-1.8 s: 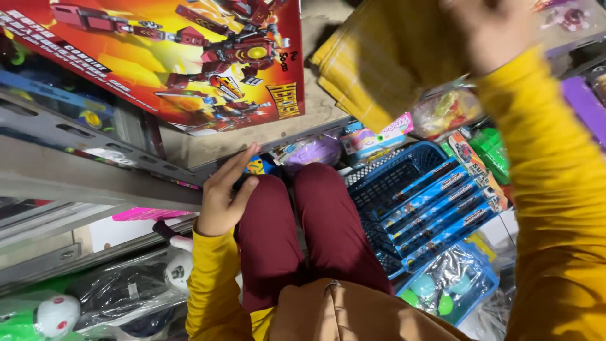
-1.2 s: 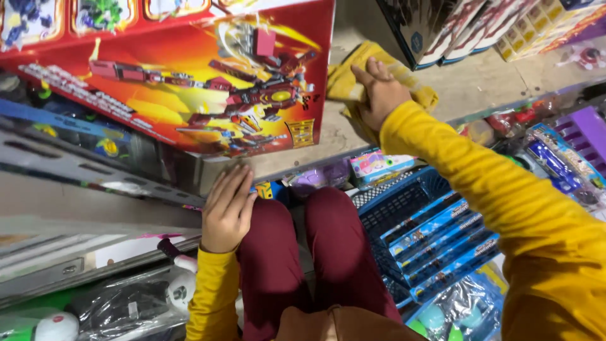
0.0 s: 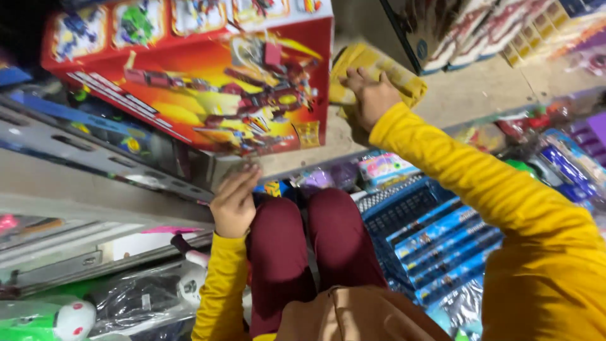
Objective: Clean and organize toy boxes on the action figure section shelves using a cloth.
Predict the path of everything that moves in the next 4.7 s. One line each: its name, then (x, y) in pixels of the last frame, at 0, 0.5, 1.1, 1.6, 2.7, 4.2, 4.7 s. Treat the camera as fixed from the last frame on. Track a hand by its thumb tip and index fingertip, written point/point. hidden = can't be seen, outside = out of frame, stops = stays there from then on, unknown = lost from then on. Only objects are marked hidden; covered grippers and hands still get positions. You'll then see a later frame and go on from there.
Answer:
yellow cleaning cloth: (374, 83) (376, 73) outside (378, 86) (376, 62) outside outside
blue Super Hero action figure box: (454, 275) (454, 275) (454, 275) (454, 275) (454, 275) (454, 275) (469, 290)
left hand: (247, 185)/(257, 171) (251, 179)/(259, 166) (253, 178)/(265, 167) (250, 177)/(257, 167) (254, 183)/(263, 170) (487, 327)/(483, 315) (451, 323)/(463, 303)
right hand: (350, 109)/(343, 78) (373, 98)/(348, 72) (338, 15)/outside (363, 114)/(359, 78) (352, 94)/(337, 66) outside outside

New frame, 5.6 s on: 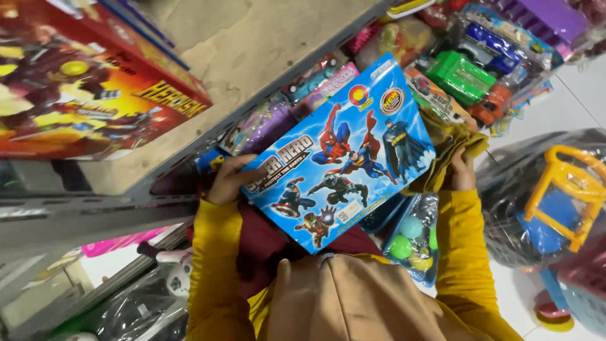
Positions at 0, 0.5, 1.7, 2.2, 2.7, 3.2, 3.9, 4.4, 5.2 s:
yellow cleaning cloth: (451, 150) (380, 164) (265, 178) (262, 180) (244, 189) (273, 238) (231, 226) (188, 216) (224, 194)
blue Super Hero action figure box: (341, 156) (285, 177) (268, 206) (275, 207) (281, 205) (273, 204) (280, 203) (289, 194) (259, 163)
left hand: (264, 173)/(272, 171) (166, 235)/(180, 207) (201, 256)/(157, 232) (207, 256)/(167, 229) (208, 258)/(165, 231) (201, 257)/(157, 231) (202, 256)/(160, 232) (209, 252)/(176, 228) (170, 240)/(123, 222)
right hand: (458, 149)/(456, 139) (367, 172)/(369, 153) (268, 205)/(236, 178) (254, 219)/(229, 189) (246, 222)/(199, 201) (275, 288)/(242, 263) (248, 251)/(204, 251) (195, 243)/(143, 238) (214, 239)/(184, 211)

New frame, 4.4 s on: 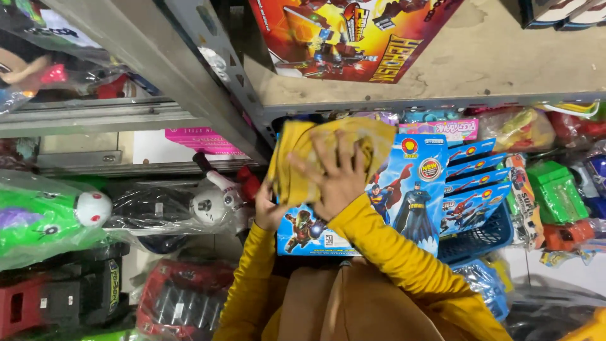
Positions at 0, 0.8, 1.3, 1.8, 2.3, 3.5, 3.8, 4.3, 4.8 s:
yellow cleaning cloth: (329, 159) (374, 161) (363, 167) (369, 163) (455, 99) (326, 134) (399, 157) (387, 193) (397, 188)
blue Super Hero action figure box: (360, 195) (363, 154) (356, 160) (361, 142) stops
left hand: (299, 199)/(282, 162) (292, 168)/(264, 129) (281, 193)/(270, 171) (279, 179)/(267, 156) (281, 182)/(268, 160) (263, 187)/(263, 167) (265, 183)/(262, 161) (270, 178)/(264, 158) (269, 180)/(263, 157)
right hand: (312, 185)/(289, 153) (332, 192)/(336, 154) (333, 195)/(325, 161) (350, 181)/(329, 159) (406, 139)/(415, 89) (301, 164)/(283, 129) (349, 190)/(350, 156) (357, 215)/(354, 186) (369, 210)/(382, 174)

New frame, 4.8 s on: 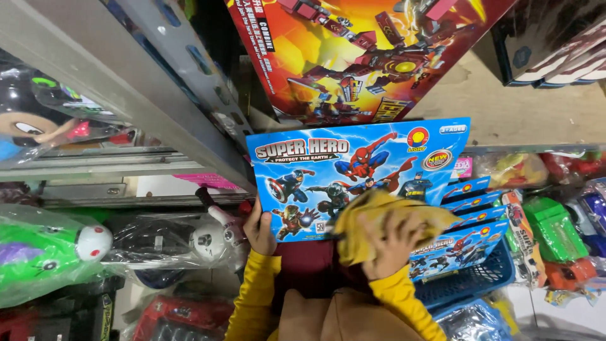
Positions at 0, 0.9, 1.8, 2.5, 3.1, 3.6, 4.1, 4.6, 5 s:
yellow cleaning cloth: (390, 224) (342, 154) (310, 234) (396, 212) (404, 168) (382, 166) (304, 175) (308, 228) (391, 207)
blue Super Hero action figure box: (356, 180) (357, 175) (355, 178) (352, 180) (342, 177) (346, 177) (349, 181) (344, 181) (343, 176)
left hand: (267, 213)/(262, 190) (260, 213)/(261, 191) (226, 237)/(238, 189) (276, 213)/(259, 188) (272, 214)/(255, 190) (272, 216)/(256, 193) (248, 223)/(259, 202) (249, 216)/(229, 196) (267, 213)/(250, 189)
right hand: (364, 245)/(376, 210) (311, 184)/(305, 143) (310, 262)/(280, 239) (365, 235)/(368, 202) (369, 191)/(372, 157) (338, 194)/(344, 156) (291, 208)/(256, 192) (314, 262)/(283, 240) (357, 236)/(346, 210)

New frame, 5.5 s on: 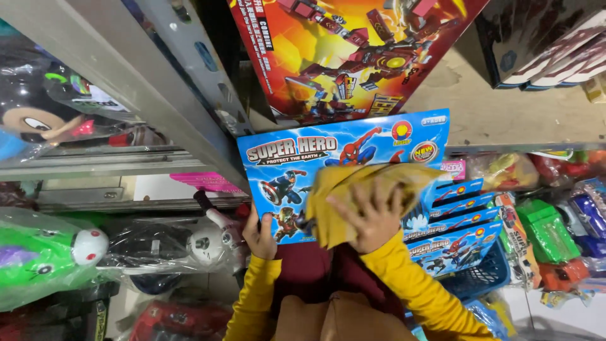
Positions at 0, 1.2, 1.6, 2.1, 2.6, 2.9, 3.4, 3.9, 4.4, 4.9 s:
yellow cleaning cloth: (367, 199) (378, 209) (402, 212) (454, 200) (546, 250) (550, 267) (516, 286) (422, 176) (440, 177) (504, 193)
blue Super Hero action figure box: (345, 178) (353, 179) (354, 180) (352, 177) (433, 178) (439, 177) (381, 195) (226, 216) (305, 175) (370, 185)
left hand: (267, 212)/(257, 193) (252, 220)/(260, 197) (267, 215)/(258, 196) (270, 212)/(265, 194) (324, 232)/(293, 198) (324, 209)/(345, 203) (341, 224)/(346, 228) (306, 239)/(298, 236) (318, 249)/(311, 238) (285, 231)/(277, 200)
right hand: (355, 213)/(350, 182) (345, 235)/(344, 203) (355, 241)/(358, 211) (434, 212)/(454, 190) (489, 249)/(525, 224) (489, 263)/(530, 239) (455, 290)/(462, 276) (428, 185)/(448, 165) (421, 190)/(427, 175) (459, 202)/(492, 174)

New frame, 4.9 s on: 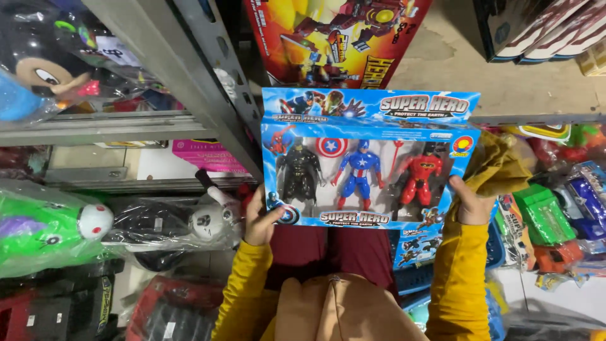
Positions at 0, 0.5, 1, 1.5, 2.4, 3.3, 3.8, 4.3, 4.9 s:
yellow cleaning cloth: (496, 169) (447, 126) (393, 124) (405, 117) (316, 120) (384, 104) (427, 106) (458, 103) (422, 107)
blue Super Hero action figure box: (365, 163) (354, 153) (353, 156) (353, 154) (365, 157) (360, 151) (362, 154) (352, 156) (355, 159)
left hand: (282, 209)/(273, 180) (293, 194)/(275, 174) (290, 198)/(274, 178) (287, 194)/(273, 178) (298, 196)/(278, 169) (292, 186)/(275, 165) (294, 188)/(277, 168) (286, 190)/(273, 174) (288, 192)/(274, 174)
right hand: (453, 179)/(485, 150) (427, 153)/(430, 123) (379, 152)/(362, 118) (386, 144)/(377, 110) (295, 146)/(277, 118) (371, 133)/(344, 104) (404, 135)/(384, 104) (460, 128)/(423, 98) (391, 133)/(372, 103)

